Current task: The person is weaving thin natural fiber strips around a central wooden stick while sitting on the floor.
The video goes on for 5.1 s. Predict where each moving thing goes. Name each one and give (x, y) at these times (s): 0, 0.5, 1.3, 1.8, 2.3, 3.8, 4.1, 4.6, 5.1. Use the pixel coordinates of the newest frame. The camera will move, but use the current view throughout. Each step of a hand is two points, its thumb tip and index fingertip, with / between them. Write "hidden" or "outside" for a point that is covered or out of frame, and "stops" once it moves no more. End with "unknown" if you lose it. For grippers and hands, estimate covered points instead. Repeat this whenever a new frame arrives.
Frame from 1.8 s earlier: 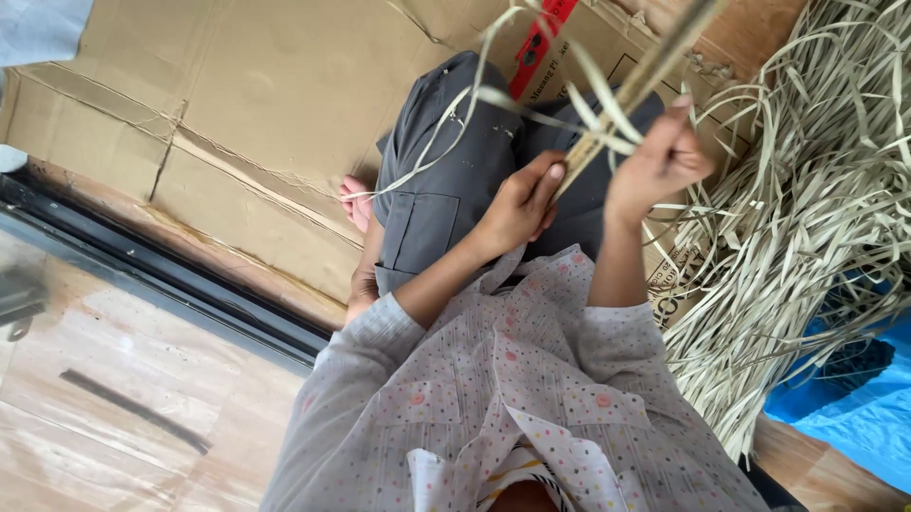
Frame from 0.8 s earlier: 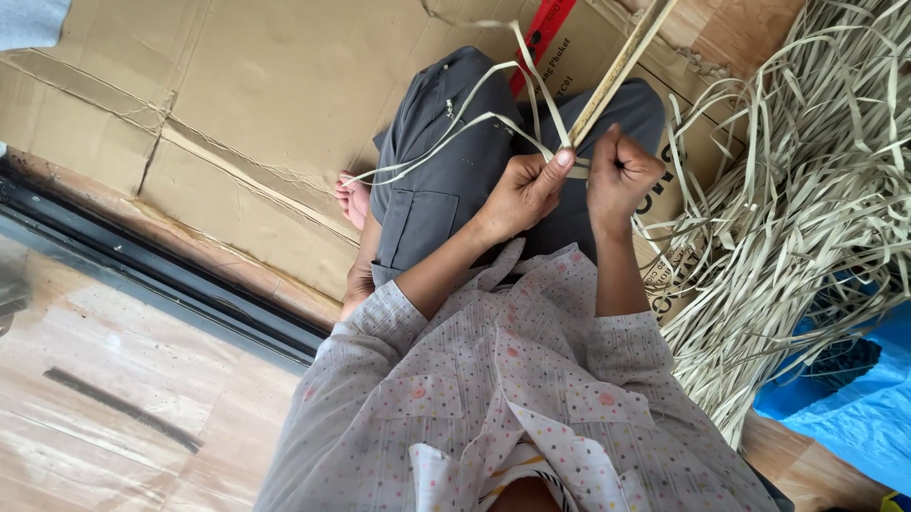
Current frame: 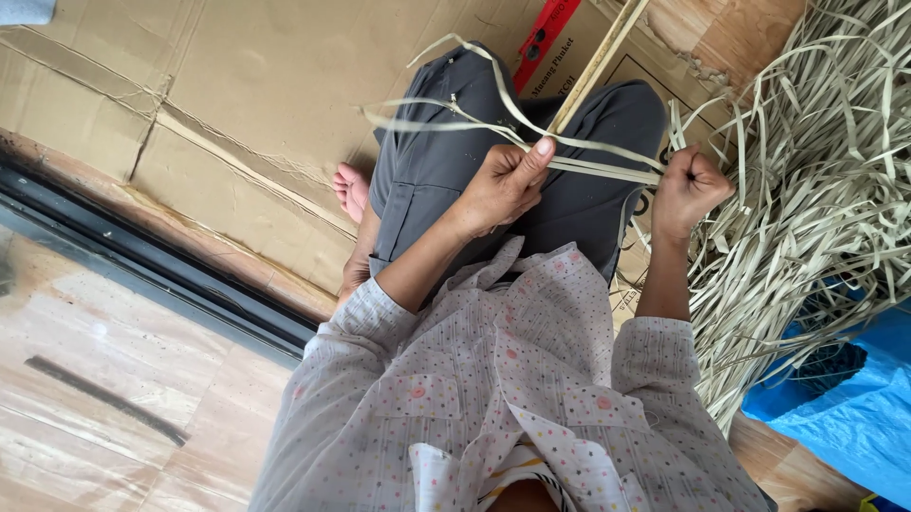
flat wooden stick: (585, 80) (509, 81) (565, 96) (620, 87) (648, 95) (635, 94) (508, 88) (622, 80) (630, 90)
bunch of thin pale fiber strips: (591, 162) (592, 155) (547, 132) (561, 142) (565, 161) (622, 170) (572, 122) (550, 137) (575, 149)
left hand: (545, 141)/(523, 193) (484, 120)/(468, 170) (576, 165)/(568, 185) (607, 168)/(588, 188) (587, 171)/(567, 221) (559, 194)/(544, 230) (506, 171)/(528, 164) (594, 146)/(571, 200) (588, 163)/(579, 205)
right hand: (698, 144)/(673, 184) (728, 148)/(706, 182) (645, 110)/(621, 146) (631, 120)/(612, 179) (641, 130)/(628, 184) (756, 90)/(726, 123) (733, 87)/(733, 109) (604, 112)/(594, 156) (654, 95)/(637, 139)

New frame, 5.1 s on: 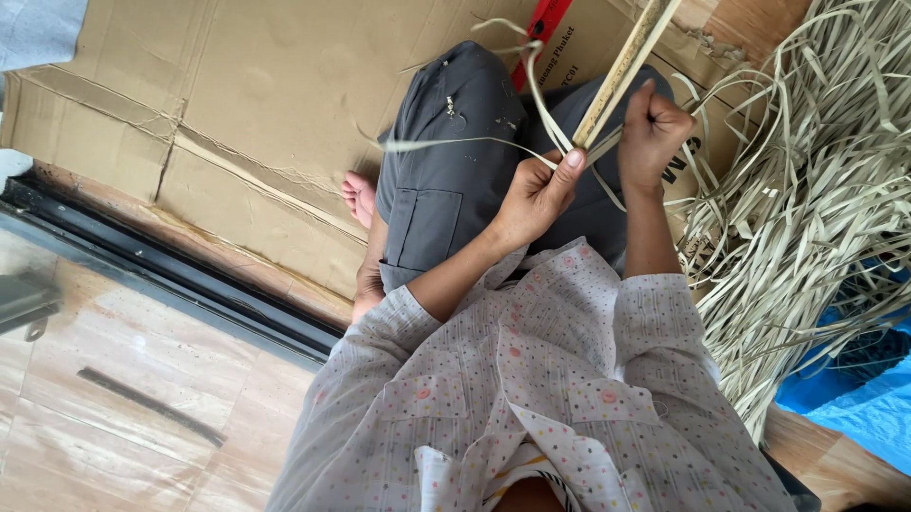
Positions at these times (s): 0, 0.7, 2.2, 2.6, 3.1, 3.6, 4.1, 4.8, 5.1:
flat wooden stick: (613, 82) (610, 88) (529, 103) (594, 82) (611, 73) (625, 82) (598, 76) (552, 82) (554, 81)
bunch of thin pale fiber strips: (567, 145) (619, 162) (624, 81) (577, 111) (552, 117) (568, 135) (614, 142) (625, 142) (637, 144)
left hand: (576, 158)/(571, 201) (557, 167)/(548, 208) (563, 172)/(556, 195) (594, 164)/(578, 182) (600, 138)/(581, 165) (583, 139)/(569, 193) (565, 124)/(541, 177) (524, 115)/(510, 175) (523, 121)/(508, 178)
right hand: (647, 84)/(633, 131) (732, 101)/(714, 138) (728, 50)/(699, 97) (657, 78)/(643, 132) (611, 92)/(606, 149) (650, 96)/(641, 154) (714, 117)/(700, 156) (777, 126)/(757, 159) (808, 125)/(786, 160)

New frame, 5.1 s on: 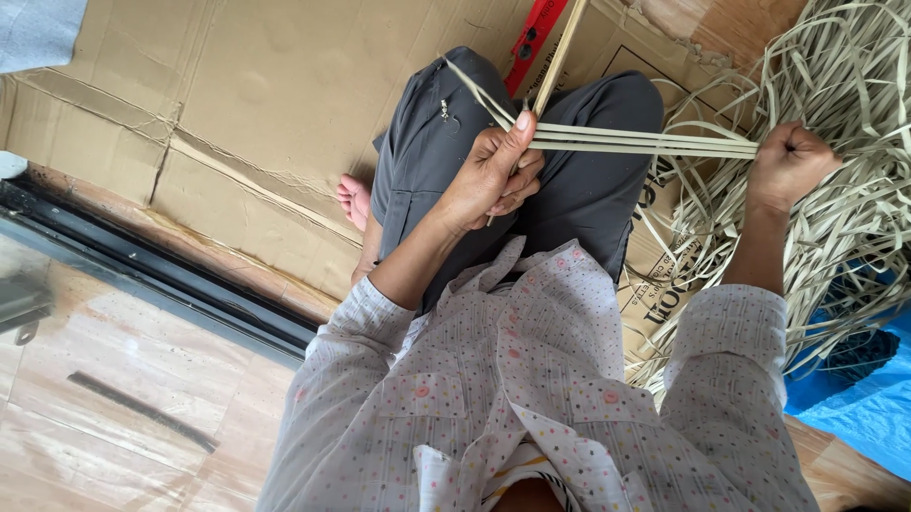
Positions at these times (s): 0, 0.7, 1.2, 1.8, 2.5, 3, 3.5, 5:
flat wooden stick: (551, 77) (587, 65) (602, 72) (587, 75) (359, 31) (586, 89) (588, 79) (593, 83)
bunch of thin pale fiber strips: (633, 142) (524, 116) (535, 126) (576, 147) (716, 138) (594, 132) (553, 138) (543, 152)
left hand: (520, 118)/(505, 175) (554, 128)/(539, 179) (572, 140)/(552, 178) (555, 143)/(542, 183) (378, 76)/(400, 118) (586, 161)/(571, 188) (565, 147)/(556, 187) (569, 150)/(562, 192)
right hand: (802, 123)/(781, 158) (601, 84)/(585, 122) (583, 95)/(576, 146) (618, 102)/(618, 148) (760, 139)/(750, 162) (632, 101)/(610, 143) (608, 103)/(602, 149) (595, 102)/(580, 151)

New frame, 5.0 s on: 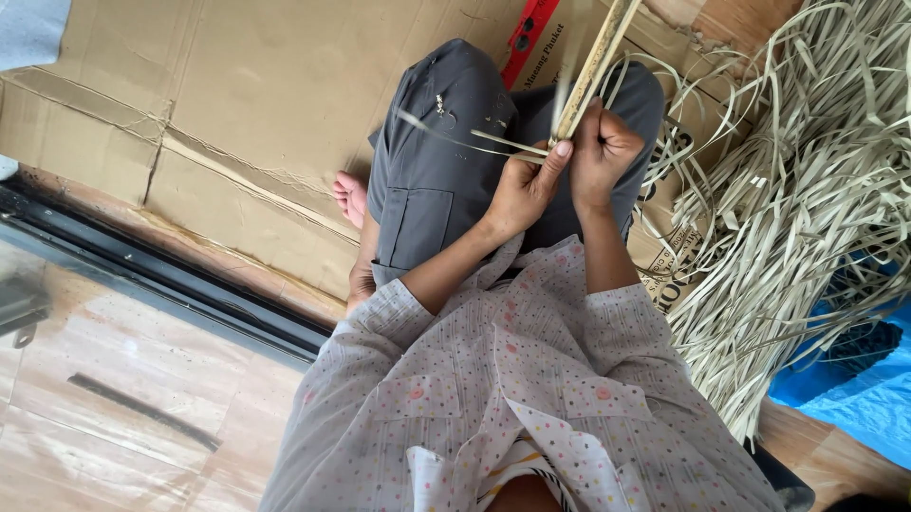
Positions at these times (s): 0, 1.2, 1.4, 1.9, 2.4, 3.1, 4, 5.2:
flat wooden stick: (591, 77) (355, 74) (506, 97) (571, 74) (568, 81) (562, 89) (580, 78) (602, 76)
bunch of thin pale fiber strips: (541, 148) (622, 74) (590, 78) (525, 126) (569, 130) (576, 110) (575, 143) (598, 93)
left hand: (567, 145)/(561, 188) (366, 117)/(403, 153) (522, 167)/(516, 194) (550, 142)/(551, 180) (544, 143)/(535, 185) (574, 166)/(561, 180) (553, 150)/(546, 191) (522, 161)/(530, 152)
right hand: (593, 97)/(579, 146) (689, 84)/(670, 116) (656, 65)/(632, 107) (580, 89)/(568, 132) (629, 84)/(623, 133) (635, 76)/(620, 120) (628, 83)/(620, 129) (648, 76)/(623, 113)

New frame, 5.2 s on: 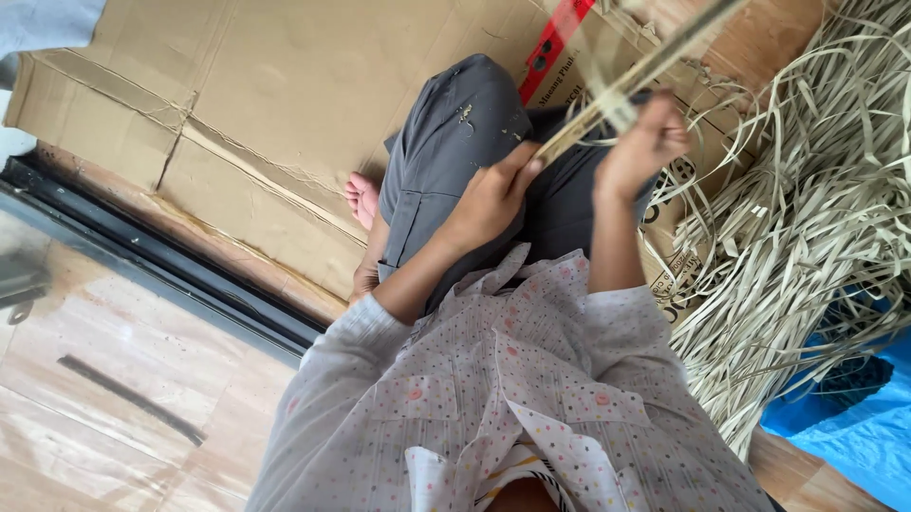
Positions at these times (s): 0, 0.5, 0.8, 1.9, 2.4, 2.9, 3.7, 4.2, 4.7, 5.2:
flat wooden stick: (619, 88) (606, 82) (606, 95) (603, 154) (611, 78) (581, 78) (531, 64) (259, 15) (563, 132) (623, 60)
bunch of thin pale fiber strips: (612, 107) (541, 126) (550, 145) (749, 102) (544, 123) (585, 145) (554, 107) (506, 80) (538, 94) (570, 108)
left hand: (536, 165)/(544, 158) (569, 149)/(563, 175) (570, 161)/(568, 189) (533, 215)/(513, 237) (575, 145)/(565, 178) (547, 135)/(528, 184) (561, 117)/(564, 122) (330, 52)/(337, 56) (504, 194)/(486, 215) (585, 125)/(578, 171)
right hand: (661, 93)/(635, 127) (603, 107)/(578, 141) (621, 107)/(602, 146) (773, 108)/(749, 105) (602, 104)/(581, 137) (651, 102)/(635, 150) (601, 88)/(584, 137) (661, 37)/(651, 90) unknown

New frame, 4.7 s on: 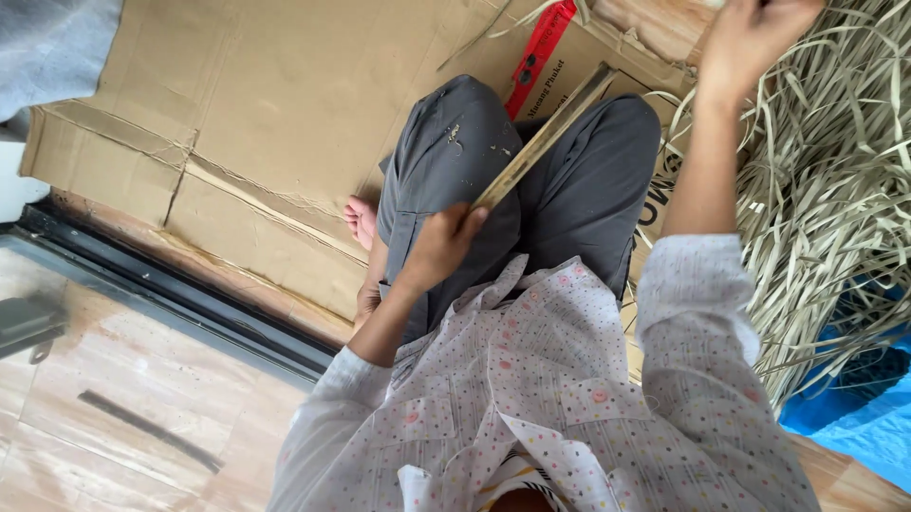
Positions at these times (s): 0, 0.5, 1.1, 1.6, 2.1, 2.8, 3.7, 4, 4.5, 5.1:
flat wooden stick: (538, 145) (585, 74) (596, 81) (574, 85) (544, 90) (617, 89) (561, 84) (522, 88) (464, 83) (619, 90)
bunch of thin pale fiber strips: (508, 112) (540, 122) (592, 157) (598, 156) (611, 158) (545, 137) (606, 149) (607, 146) (593, 130) (541, 154)
left hand: (485, 209)/(471, 231) (555, 138)/(554, 182) (556, 144)/(544, 195) (537, 148)/(524, 197) (516, 143)/(509, 194) (591, 154)/(586, 191) (534, 122)/(528, 178) (502, 116)/(500, 171) (448, 106)/(467, 152) (594, 155)/(592, 190)

